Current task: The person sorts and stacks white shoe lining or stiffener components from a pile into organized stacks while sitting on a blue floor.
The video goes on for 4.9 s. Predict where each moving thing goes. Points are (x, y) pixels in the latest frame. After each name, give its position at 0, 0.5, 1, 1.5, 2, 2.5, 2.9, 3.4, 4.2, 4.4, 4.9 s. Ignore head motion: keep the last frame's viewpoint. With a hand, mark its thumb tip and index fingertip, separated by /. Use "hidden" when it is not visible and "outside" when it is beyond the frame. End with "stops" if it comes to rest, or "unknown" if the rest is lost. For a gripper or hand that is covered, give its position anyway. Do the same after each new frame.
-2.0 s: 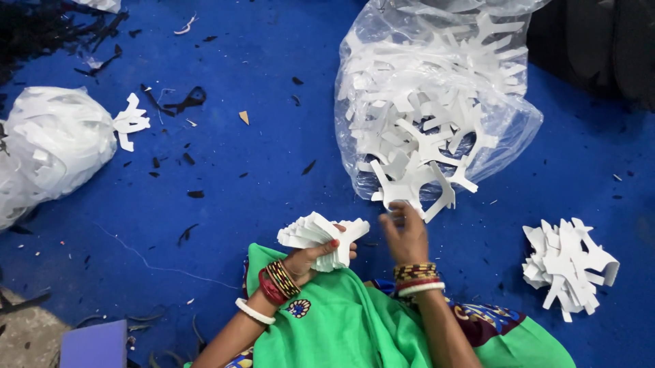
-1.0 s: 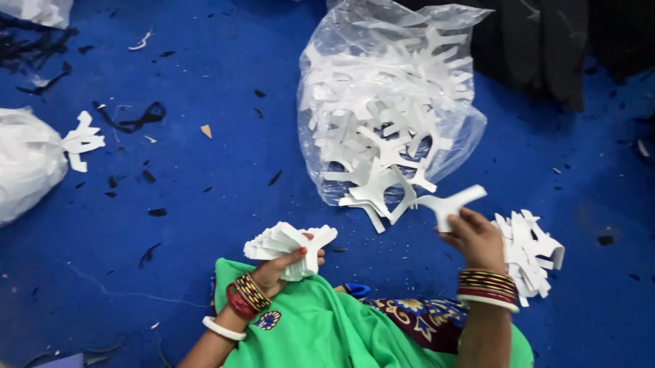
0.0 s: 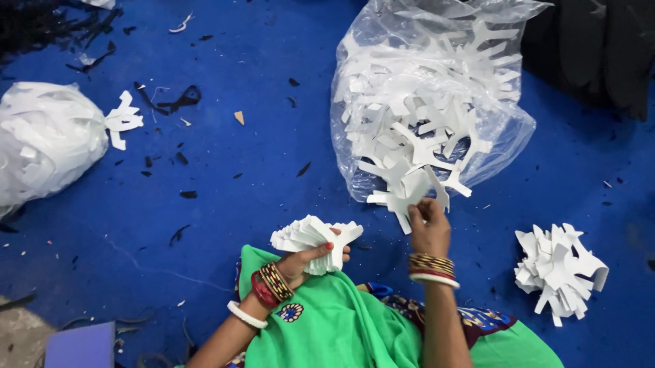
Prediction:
white Y-shaped piece: (407, 194) (445, 230) (485, 240) (526, 249) (526, 249) (526, 249) (526, 249) hidden hidden hidden hidden
white Y-shaped piece: hidden hidden hidden (396, 183) (429, 228) (395, 251) (365, 253) (585, 263) (555, 277) stops
white Y-shaped piece: hidden hidden hidden hidden hidden hidden hidden (424, 186) (405, 209) (421, 221) (397, 232)
right hand: (411, 207)/(417, 204) (459, 238)/(454, 228) (516, 221)/(523, 215) (389, 177)/(386, 171) (437, 218)/(434, 207) (402, 244)/(395, 226) (370, 246)/(359, 231) (580, 270)/(599, 256) (406, 210)/(418, 201) (425, 217)/(431, 214) (408, 232)/(408, 232)

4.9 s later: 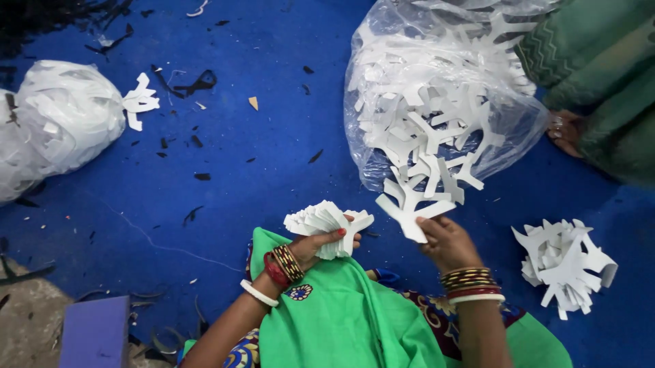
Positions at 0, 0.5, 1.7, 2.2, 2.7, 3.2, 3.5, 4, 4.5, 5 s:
white Y-shaped piece: (409, 218) (355, 227) hidden hidden hidden hidden hidden hidden hidden hidden
white Y-shaped piece: hidden (413, 194) (399, 210) (513, 222) (568, 265) hidden hidden hidden hidden hidden
white Y-shaped piece: hidden hidden hidden (399, 202) (400, 203) (421, 207) (346, 218) (346, 220) hidden hidden
white Y-shaped piece: hidden hidden (453, 193) (453, 193) (453, 193) (453, 193) (453, 193) (453, 193) (454, 192) (410, 189)
left hand: (345, 230)/(354, 219) (347, 230)/(351, 215) (343, 232)/(351, 221) (342, 229)/(350, 221) (342, 232)/(349, 222) (345, 230)/(351, 221) (336, 219)/(345, 213) (332, 219)/(348, 211) (342, 232)/(345, 218) (340, 225)/(344, 213)
right hand: (420, 219)/(420, 219) (361, 230)/(363, 233) (415, 221)/(410, 213) (529, 237)/(535, 227) (385, 204)/(401, 186) (415, 205)/(427, 206) (354, 237)/(360, 229) (355, 243)/(351, 233) (462, 199)/(479, 194) (412, 203)/(418, 201)

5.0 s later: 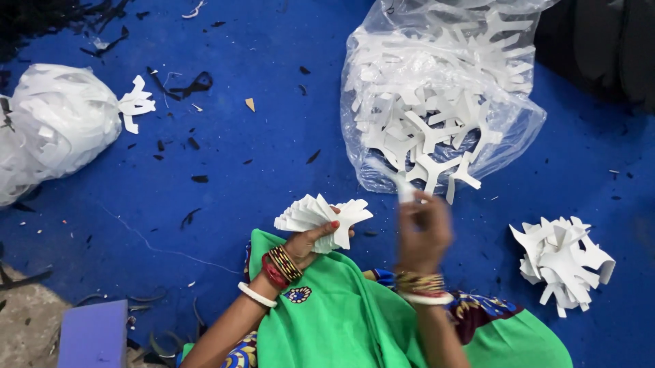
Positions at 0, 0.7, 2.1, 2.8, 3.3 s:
white Y-shaped piece: (403, 187) (342, 219) hidden hidden hidden
white Y-shaped piece: (433, 170) (433, 170) (428, 240) (352, 219) hidden
right hand: (407, 201)/(413, 200) (375, 214)/(377, 208) (424, 227)/(432, 221) (360, 227)/(367, 221) (383, 209)/(397, 189)

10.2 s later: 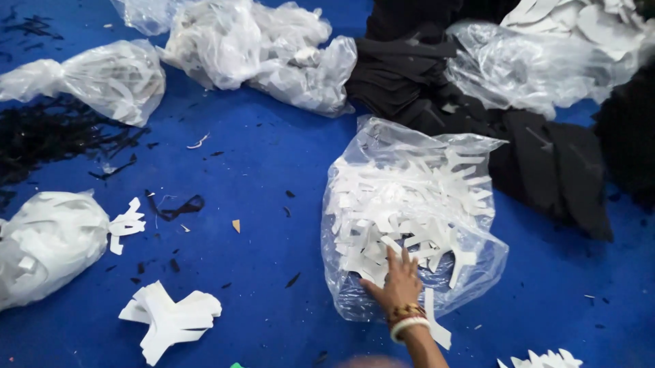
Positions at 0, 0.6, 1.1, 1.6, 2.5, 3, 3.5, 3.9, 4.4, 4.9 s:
white Y-shaped piece: (435, 325) (435, 325) (433, 303) (416, 303) (358, 333) (351, 336) (331, 347) (497, 331) outside outside
loose bunch of white Y-shaped pieces: (377, 250) (367, 229) (360, 305) stops
white Y-shaped piece: hidden hidden (381, 341) (381, 341) (381, 341) (381, 341) (381, 341) (381, 341) (369, 335) (367, 341)
left hand: outside/(380, 335) (337, 276)/(333, 247) (331, 312)/(334, 286) (327, 345)/(331, 334) (340, 338)/(341, 333) (340, 328)/(348, 316) (326, 334)/(337, 328) (318, 338)/(327, 326) (313, 337)/(321, 333) (320, 335)/(329, 339)
right hand: (362, 281)/(389, 247) (357, 252)/(375, 230) (426, 323)/(431, 308) (419, 316)/(422, 310) (365, 335)/(368, 330) (353, 340)/(355, 329) (353, 355)/(352, 345) (527, 366)/(530, 360) (362, 316)/(366, 299) (350, 340)/(358, 341)

